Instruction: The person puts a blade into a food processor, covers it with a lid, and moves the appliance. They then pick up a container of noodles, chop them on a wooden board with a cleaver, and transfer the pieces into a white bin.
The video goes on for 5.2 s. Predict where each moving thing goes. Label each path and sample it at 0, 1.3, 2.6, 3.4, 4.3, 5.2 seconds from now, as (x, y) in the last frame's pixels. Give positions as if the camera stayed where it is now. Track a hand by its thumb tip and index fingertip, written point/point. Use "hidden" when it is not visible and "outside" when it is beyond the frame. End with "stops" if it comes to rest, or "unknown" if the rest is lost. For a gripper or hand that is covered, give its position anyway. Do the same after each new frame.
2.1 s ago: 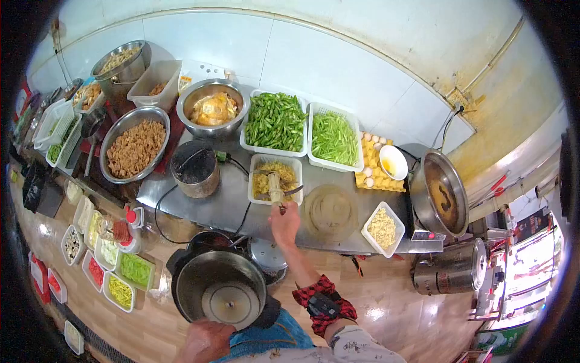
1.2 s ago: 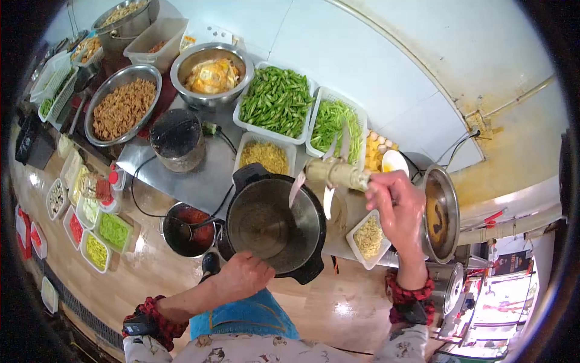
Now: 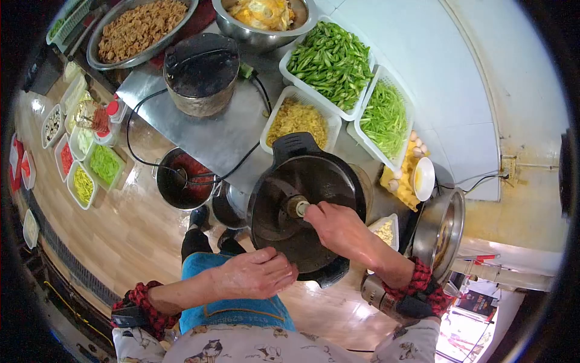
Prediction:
steel food processor bowl with black handles: (306, 213) (310, 212) (316, 220) (313, 217) (323, 219) (290, 239)
food processor blade with cream shaft: (295, 206) (301, 206) (309, 217) (314, 218) (320, 215) hidden
round translucent lid: (364, 186) (364, 186) (457, 214) (316, 216) (322, 219) (282, 238)
left hand: (278, 279)/(290, 269) (274, 228)/(244, 186) (265, 206)/(261, 175) (243, 189)/(261, 172) (278, 194)/(270, 170) (245, 247)/(234, 218)
right hand: (313, 223)/(312, 215) (312, 226)/(312, 203) (467, 254)/(471, 249) (372, 219)/(359, 222) (357, 246)/(367, 218) (337, 267)/(341, 236)

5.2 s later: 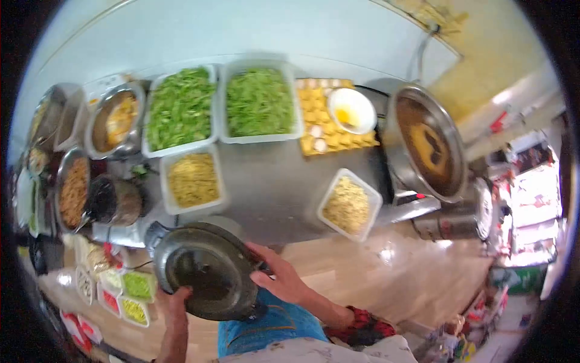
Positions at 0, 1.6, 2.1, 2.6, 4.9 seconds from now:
steel food processor bowl with black handles: (207, 270) hidden outside hidden hidden
round translucent lid: (204, 272) hidden outside hidden hidden

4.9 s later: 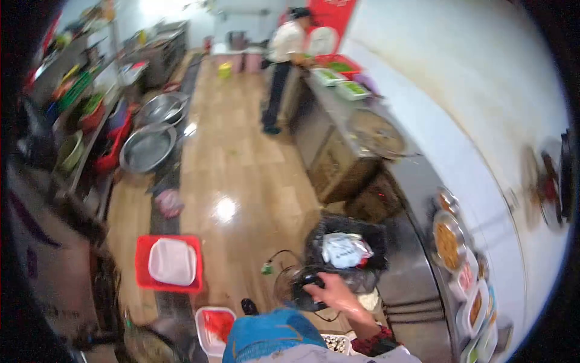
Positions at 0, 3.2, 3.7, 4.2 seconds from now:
steel food processor bowl with black handles: (154, 345) (44, 95) hidden hidden
steel and black motor unit with cord: (301, 288) (109, 76) (76, 83) (46, 94)
left hand: (153, 354)/(153, 351) (70, 111)/(70, 112) unknown
right hand: (306, 277)/(310, 276) (117, 70)/(114, 73) unknown

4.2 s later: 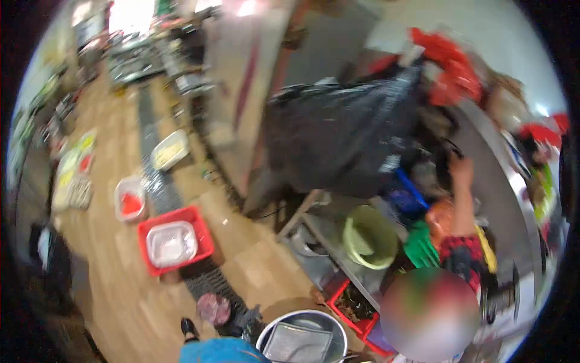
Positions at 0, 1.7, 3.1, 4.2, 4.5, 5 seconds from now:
steel and black motor unit with cord: (433, 171) (398, 172) hidden hidden hidden hidden
left hand: (127, 361)/(128, 361) (102, 345)/(105, 345) (53, 197)/(54, 190) (96, 130)/(98, 131) (121, 118)/(122, 120) (151, 143)/(154, 142)
right hand: (448, 156)/(455, 165) (212, 317)/(212, 319) (80, 200)/(86, 204) (124, 159)/(123, 161) (139, 158)/(138, 158) (161, 165)/(162, 168)

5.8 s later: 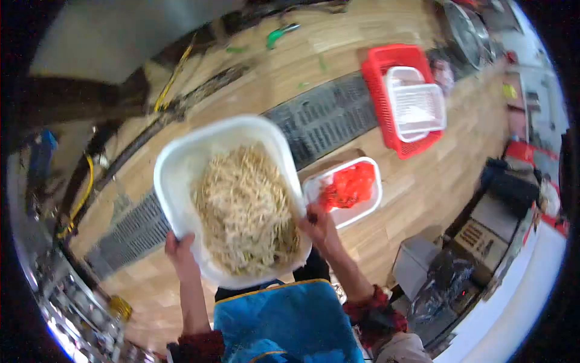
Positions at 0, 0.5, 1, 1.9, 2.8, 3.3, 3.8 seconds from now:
white bin of noodles: (236, 201) (407, 349) (485, 318) (521, 263) (520, 233) stops
left hand: (189, 236)/(182, 223) outside (495, 331)/(495, 321) (535, 250)/(533, 249) (527, 238)/(523, 239) (522, 255)/(518, 254) (501, 273)/(504, 269)
right hand: (299, 221)/(300, 219) (413, 349)/(410, 342) (471, 341)/(470, 333) (519, 292)/(519, 285) (529, 243)/(525, 244) (503, 286)/(501, 292) (496, 292)/(491, 296)

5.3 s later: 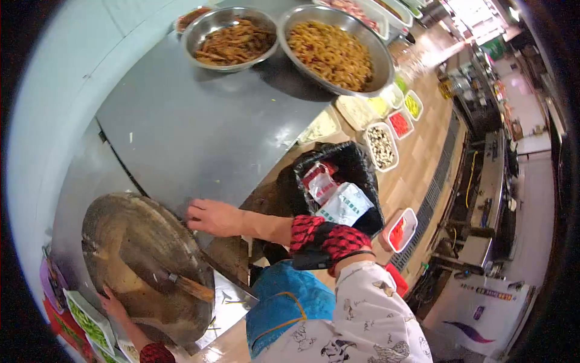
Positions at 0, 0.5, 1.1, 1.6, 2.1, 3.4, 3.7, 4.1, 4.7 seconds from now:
cleaver with wooden handle: (159, 270) (159, 270) (143, 275) (145, 266) (144, 266) (117, 347) stops
handful of pale noodle strips: hidden hidden hidden (137, 353) outside outside outside outside outside
left hand: (109, 290)/(97, 285) (109, 292)/(98, 289) outside (147, 358)/(128, 351) outside outside outside outside outside
right hand: (207, 226)/(199, 220) (314, 226)/(316, 218) (178, 298)/(159, 287) (175, 283)/(157, 272) (176, 281)/(158, 268) outside outside outside outside

